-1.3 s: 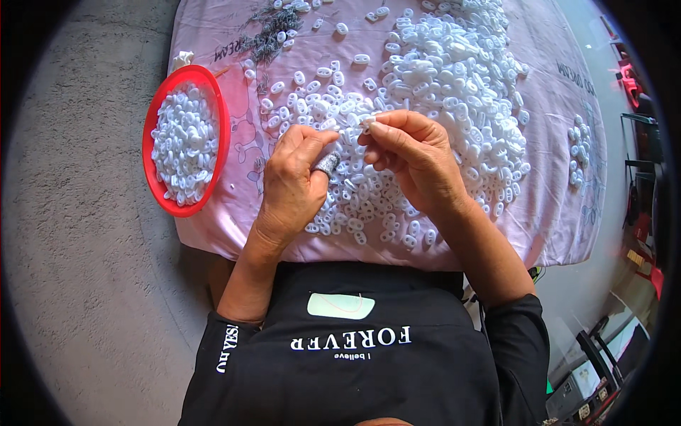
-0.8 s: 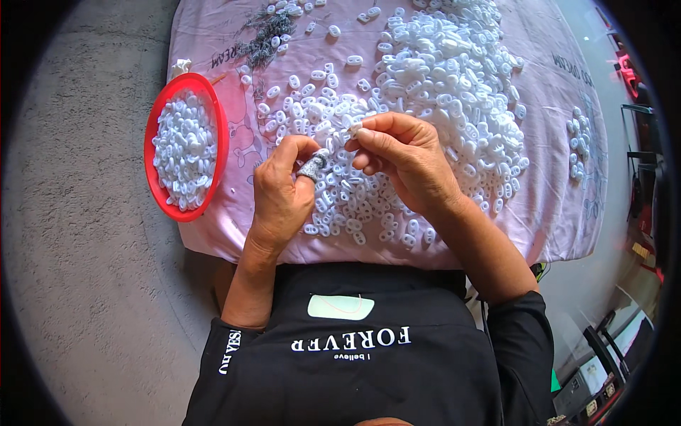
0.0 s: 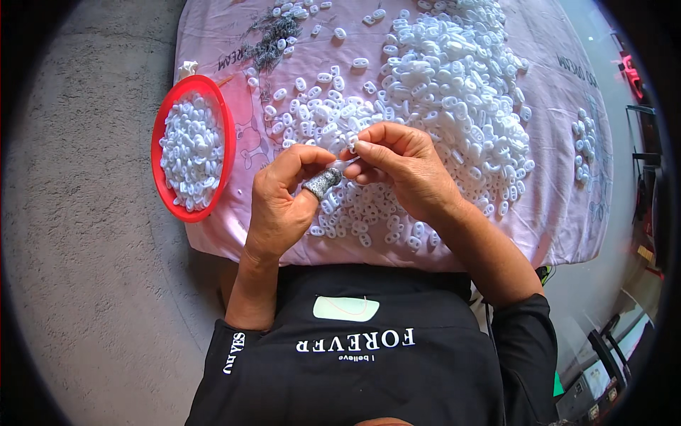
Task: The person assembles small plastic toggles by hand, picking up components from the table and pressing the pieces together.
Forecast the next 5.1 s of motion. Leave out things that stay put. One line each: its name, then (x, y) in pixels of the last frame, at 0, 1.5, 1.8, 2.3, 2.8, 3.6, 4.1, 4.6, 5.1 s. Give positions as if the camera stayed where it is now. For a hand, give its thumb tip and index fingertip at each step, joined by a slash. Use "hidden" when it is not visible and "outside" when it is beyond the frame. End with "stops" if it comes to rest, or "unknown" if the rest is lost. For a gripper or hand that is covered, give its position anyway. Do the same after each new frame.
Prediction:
white oval plastic toggle shell: (353, 144) (352, 143) (353, 146) (353, 145) (354, 146) (355, 146) (346, 157) (349, 152) (350, 152)
white plastic toggle insert: hidden (331, 143) (328, 144) (330, 147) (330, 147) (332, 151) (328, 162) (322, 161) (328, 152)
left hand: (321, 179)/(328, 160) (315, 157)/(328, 146) (315, 158)/(329, 153) (315, 162)/(326, 151) (316, 164)/(326, 153) (320, 172)/(320, 157) (315, 181)/(322, 156) (313, 169)/(317, 157) (310, 163)/(318, 138)

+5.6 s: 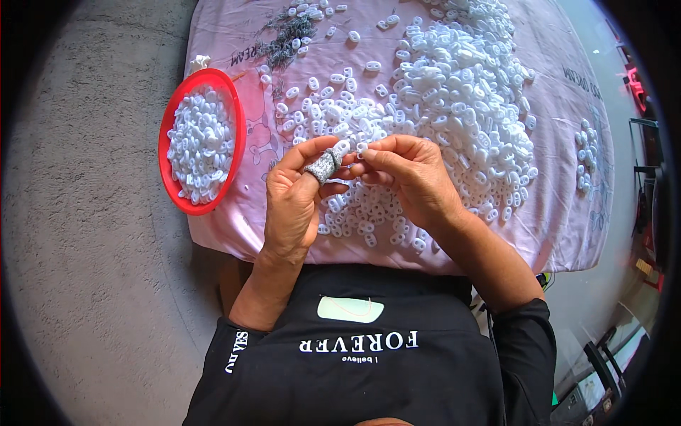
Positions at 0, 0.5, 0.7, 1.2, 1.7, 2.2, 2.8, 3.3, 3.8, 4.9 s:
right hand: (372, 152)/(366, 153) (372, 152)/(366, 153) (372, 151)/(365, 154) (370, 151)/(361, 154) (372, 150)/(364, 153) (370, 150)/(363, 152) (367, 153)/(359, 152) (367, 153)/(359, 154) (365, 156)/(359, 155) (359, 160)/(353, 162)

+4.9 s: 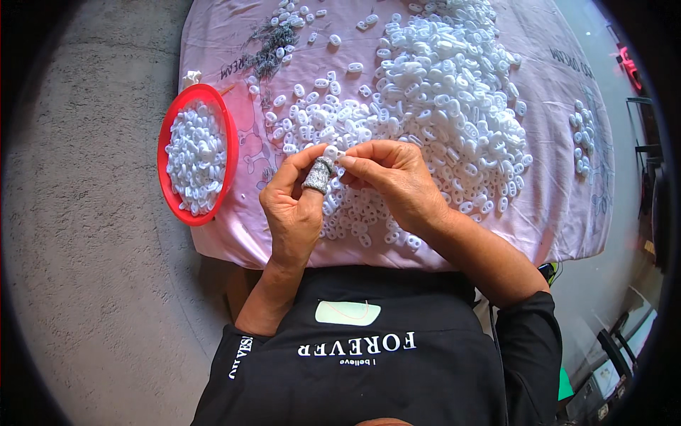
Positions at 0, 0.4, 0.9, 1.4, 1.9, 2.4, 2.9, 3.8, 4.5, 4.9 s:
left hand: (319, 173)/(324, 148) (332, 177)/(326, 146) (322, 183)/(327, 145) (319, 182)/(327, 144) (322, 188)/(330, 148) (317, 187)/(328, 149) (320, 189)/(331, 152) (325, 188)/(335, 156) (322, 195)/(339, 161) (318, 187)/(338, 157)
right hand: (346, 162)/(341, 164) (349, 161)/(340, 162) (350, 159)/(338, 165) (350, 158)/(341, 168) (347, 166)/(339, 172) (349, 165)/(339, 170) (349, 167)/(339, 175) (350, 161)/(340, 173) (350, 164)/(340, 178) (351, 165)/(342, 180)

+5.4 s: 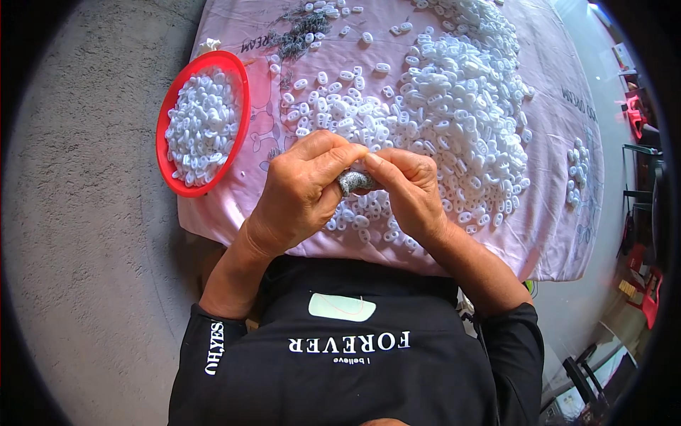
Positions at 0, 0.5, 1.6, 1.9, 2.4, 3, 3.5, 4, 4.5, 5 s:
left hand: (328, 174)/(362, 147) (337, 176)/(372, 154) (320, 171)/(340, 152) (319, 171)/(339, 150) (331, 166)/(334, 159) (333, 158)/(336, 148) (330, 170)/(334, 154) (255, 190)/(265, 169) (270, 185)/(283, 167) (275, 184)/(284, 169)
right hand: (369, 162)/(356, 172) (380, 166)/(363, 171) (404, 129)/(387, 123) (397, 133)/(381, 127) (365, 164)/(360, 154) (365, 161)/(355, 158) (359, 164)/(357, 165) (364, 162)/(361, 166) (363, 163)/(359, 167) (359, 167)/(356, 173)

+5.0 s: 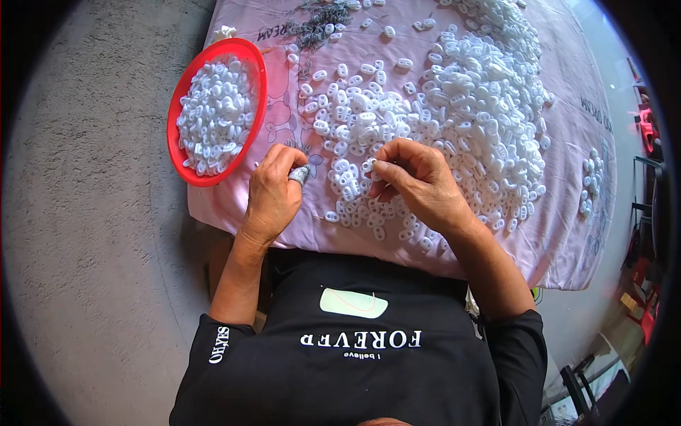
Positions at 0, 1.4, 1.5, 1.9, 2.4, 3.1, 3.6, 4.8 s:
white oval plastic toggle shell: (369, 165) (359, 179) (359, 180) (359, 181) (358, 181) (361, 178) (361, 176) (368, 164)
left hand: (290, 176)/(300, 161) (341, 179)/(350, 171) (338, 179)/(349, 172) (343, 173)/(349, 168) (344, 173)/(350, 169) (340, 176)/(352, 168) (339, 175)/(353, 164) (362, 178)/(357, 162)
right hand: (378, 164)/(374, 169) (364, 183)/(364, 184) (364, 183)/(364, 184) (364, 181)/(363, 183) (363, 180)/(362, 183) (366, 179)/(366, 179) (368, 178)/(369, 175) (375, 163)/(362, 161)

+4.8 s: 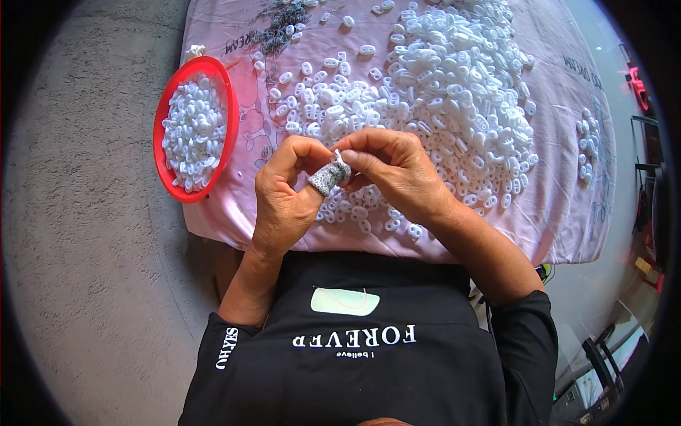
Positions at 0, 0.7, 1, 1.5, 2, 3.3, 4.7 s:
left hand: (336, 173)/(328, 157) (327, 167)/(320, 157) (326, 163)/(322, 153) (330, 159)/(331, 148) (312, 161)/(315, 150) (318, 161)/(325, 148) (323, 165)/(330, 160)
right hand: (345, 156)/(334, 156) (347, 157)/(330, 158) (345, 159)/(339, 158) (348, 154)/(340, 154) (352, 151)/(339, 140) (349, 158)/(338, 141) (361, 145)/(342, 131)

